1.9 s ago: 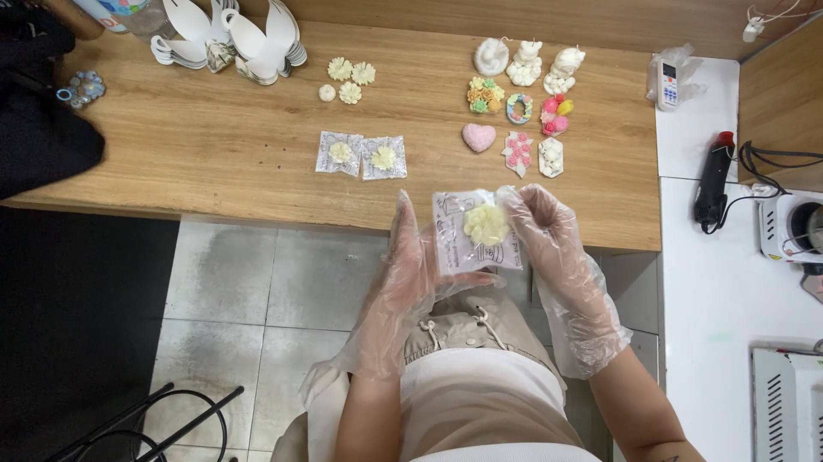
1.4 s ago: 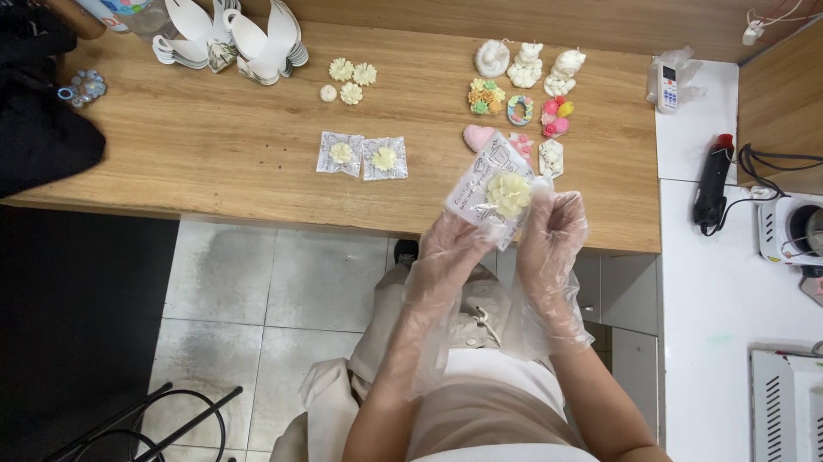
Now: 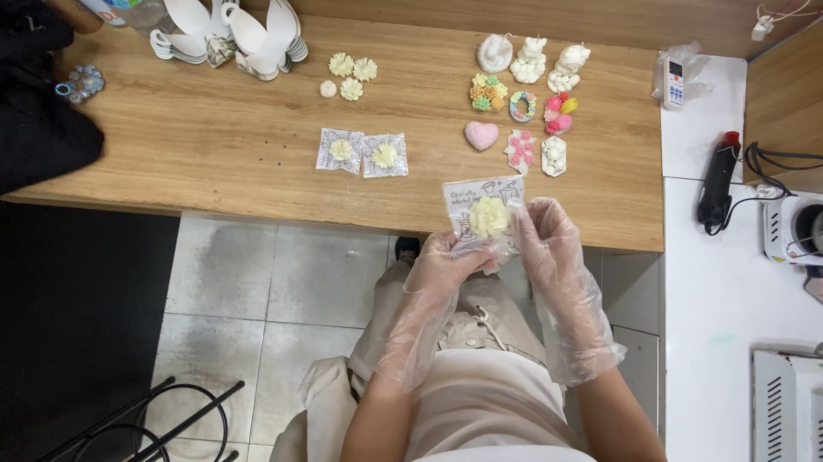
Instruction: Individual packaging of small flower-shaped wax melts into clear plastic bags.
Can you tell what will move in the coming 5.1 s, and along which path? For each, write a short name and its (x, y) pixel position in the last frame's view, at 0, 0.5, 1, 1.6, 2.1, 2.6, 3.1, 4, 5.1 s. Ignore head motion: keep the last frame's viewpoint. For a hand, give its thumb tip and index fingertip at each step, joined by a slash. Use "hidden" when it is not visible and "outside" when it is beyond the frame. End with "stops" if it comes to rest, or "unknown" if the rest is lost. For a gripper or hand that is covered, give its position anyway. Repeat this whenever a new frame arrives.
bagged cream flower wax melt: (485, 217) (484, 223) (463, 188) (418, 132) (415, 137) (408, 132) (419, 136) (421, 141) (433, 128)
bagged cream flower wax melt: (339, 150) (339, 150) (339, 150) (341, 138) (340, 139) (334, 132) stops
left hand: (488, 251)/(487, 238) (487, 256)/(483, 232) (408, 206)/(411, 211) (336, 155)/(344, 169) (331, 159)/(339, 165) (328, 160)/(337, 165) (324, 166)/(334, 175) (335, 195)/(343, 200) outside
right hand: (518, 212)/(518, 219) (507, 217)/(502, 203) (480, 187)/(470, 188) (428, 128)/(423, 128) (423, 132)/(420, 134) (416, 128)/(417, 130) (424, 137)/(430, 140) (428, 150)/(444, 135) outside

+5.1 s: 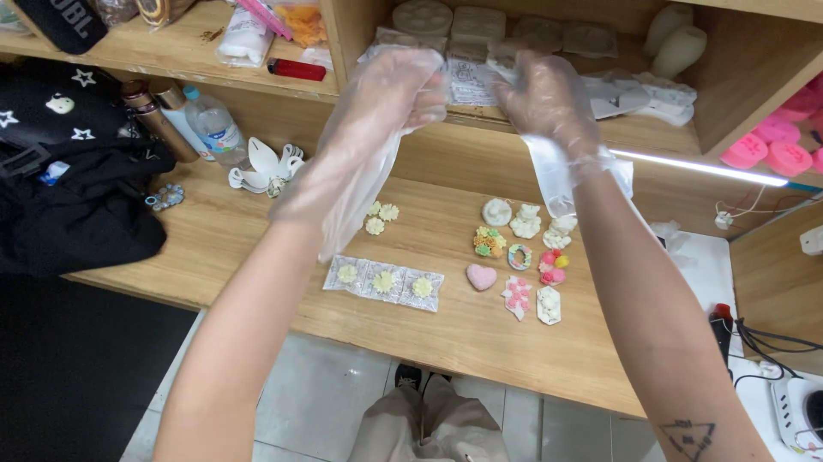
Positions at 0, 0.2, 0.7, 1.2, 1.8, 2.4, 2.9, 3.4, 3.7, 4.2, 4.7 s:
clear printed plastic bag: (468, 81) (468, 81) (468, 81) (468, 81) (470, 82) (462, 57) (425, 196) (428, 296) (414, 319) (429, 354) (440, 393)
round white silicone mold: (504, 58) (511, 57) (511, 58) (507, 56) (507, 54) (532, 42) (509, 84) (496, 92) (496, 92) hidden hidden
left hand: (425, 61)/(431, 63) (440, 64)/(442, 68) (433, 58)/(438, 61) (435, 51)/(434, 54) (458, 42)/(458, 45) (434, 68)/(419, 42) (380, 238)/(349, 203) (373, 311)/(339, 279) (384, 348)/(391, 305) (421, 361)/(427, 348) (434, 391)/(432, 383)
right hand: (487, 82)/(499, 50) (495, 83)/(501, 52) (495, 79)/(502, 55) (492, 78)/(499, 57) (497, 69)/(508, 64) (502, 38)/(516, 31) (505, 100)/(516, 80) (462, 312)/(464, 313) (450, 361)/(451, 359) (468, 370)/(473, 344) (454, 392)/(453, 367)

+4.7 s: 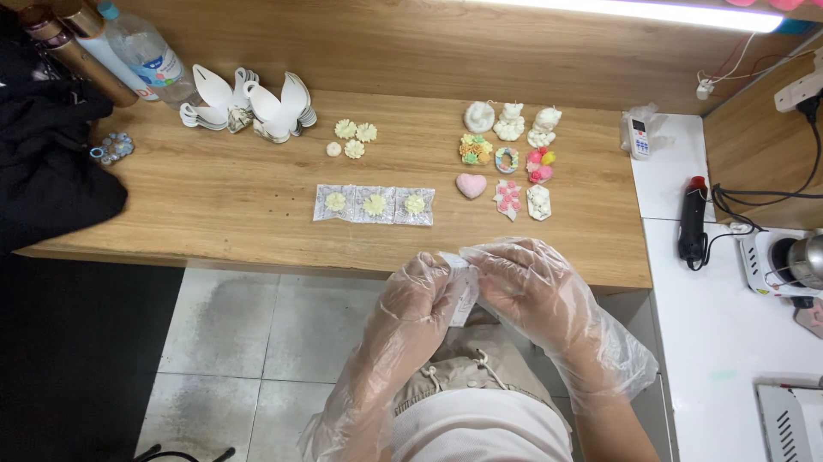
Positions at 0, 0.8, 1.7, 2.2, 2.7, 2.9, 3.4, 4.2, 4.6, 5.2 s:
clear printed plastic bag: (460, 287) (459, 270) (450, 266) (448, 279) (464, 242) (463, 238) (447, 224) (405, 247) (396, 239) (388, 231)
left hand: (456, 285)/(452, 278) (465, 268)/(446, 247) (445, 271)/(454, 262) (436, 279)/(440, 267) (486, 273)/(434, 220) (474, 274)/(440, 219) (457, 263)/(420, 229) (406, 256)/(369, 211) (395, 256)/(367, 213) (345, 220)/(379, 220)
right hand: (476, 282)/(473, 257) (508, 241)/(502, 242) (499, 259)/(493, 242) (506, 271)/(491, 255) (495, 262)/(494, 255) (481, 270)/(480, 258) (459, 287)/(453, 266) (435, 246)/(431, 225) (414, 231)/(412, 221) (407, 223)/(404, 217)

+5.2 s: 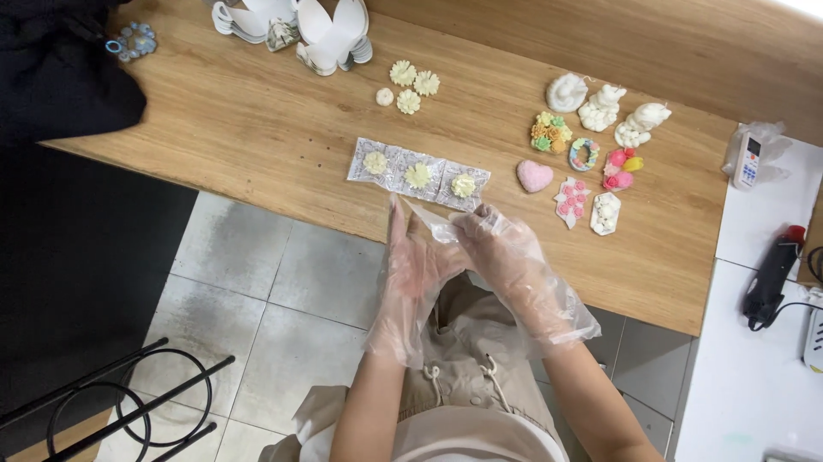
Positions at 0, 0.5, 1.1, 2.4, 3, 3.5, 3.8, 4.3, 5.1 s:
clear printed plastic bag: (435, 226) (440, 240) (436, 243) (411, 251) (365, 270) (368, 252) (363, 247) (375, 235) (375, 295)
cream flower wax melt: (408, 101) (408, 101) (408, 101) (408, 101) (408, 101) (414, 116) (423, 112) (427, 304) (389, 374)
left hand: (388, 207)/(425, 203) (417, 212)/(432, 202) (420, 218)/(449, 218) (390, 248)/(401, 231) (342, 258)/(363, 257) (349, 241)/(366, 235) (339, 236)/(360, 228) (332, 223)/(362, 212) (308, 272)/(349, 237)
right hand: (462, 232)/(460, 223) (456, 241)/(457, 224) (457, 237)/(445, 223) (440, 226)/(437, 213) (411, 110)/(413, 80) (409, 130)/(424, 103) (412, 121)/(429, 110) (432, 315)/(426, 281) (392, 401)/(391, 348)

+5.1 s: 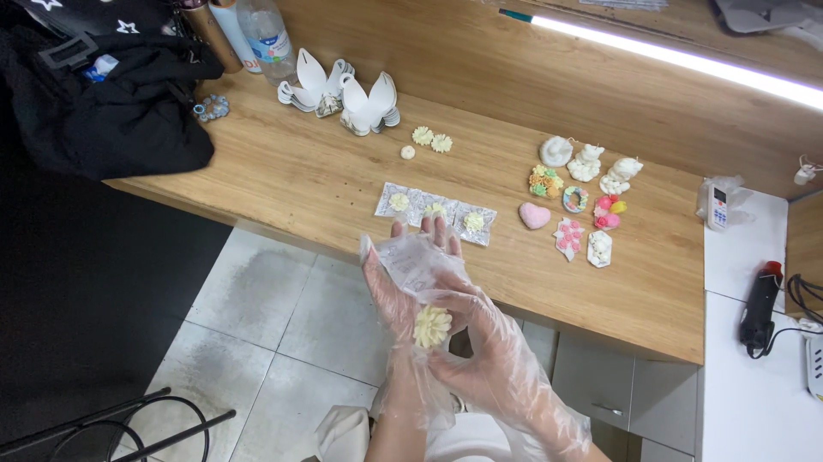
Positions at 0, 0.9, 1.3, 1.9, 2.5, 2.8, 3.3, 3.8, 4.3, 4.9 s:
clear printed plastic bag: (419, 264) (421, 270) (429, 270) (438, 278) (444, 278) (444, 279) (469, 291) (536, 333) (551, 274) (533, 310)
cream flower wax melt: (432, 326) (453, 307) (446, 287) (439, 284) (440, 271) (440, 266) (472, 278) (538, 317) hidden hidden
left hand: (364, 248)/(397, 224) (369, 255)/(405, 219) (379, 255)/(411, 229) (391, 256)/(422, 246) (396, 262)/(415, 220) (399, 265)/(424, 221) (416, 272)/(464, 223) (470, 285)/(521, 258) (543, 308)/(542, 273) (510, 301)/(510, 277)
right hand: (432, 357)/(435, 301) (453, 332)/(459, 281) (457, 324)/(466, 276) (461, 330)/(465, 301) (459, 346)/(461, 309) (461, 352)/(455, 319) (563, 335)/(600, 311) (589, 342)/(599, 338) (600, 286)/(608, 289) (578, 314)/(581, 315)

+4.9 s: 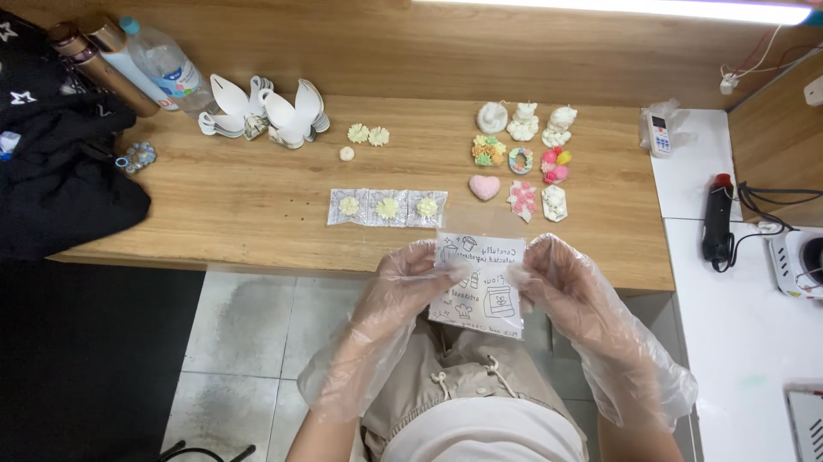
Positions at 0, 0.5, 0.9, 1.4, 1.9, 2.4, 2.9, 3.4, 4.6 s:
clear printed plastic bag: (478, 282) (477, 296) (471, 308) (471, 320) (455, 311) (460, 328) (484, 220) (467, 243) (459, 250)
cream flower wax melt: hidden hidden hidden hidden hidden hidden (491, 223) (473, 231) (462, 249)
left hand: (455, 279)/(454, 255) (453, 292)/(452, 281) (438, 294)/(428, 247) (421, 313)/(431, 296) (424, 307)/(419, 277) (438, 306)/(438, 282) (449, 275)/(427, 231) (423, 241)/(455, 226) (448, 271)/(454, 266)
right hand: (518, 275)/(522, 276) (500, 282)/(509, 279) (501, 279)/(489, 246) (502, 279)/(505, 286) (514, 280)/(516, 287) (488, 305)/(486, 292) (493, 252)/(507, 252) (538, 229)/(536, 217) (476, 240)/(478, 239)

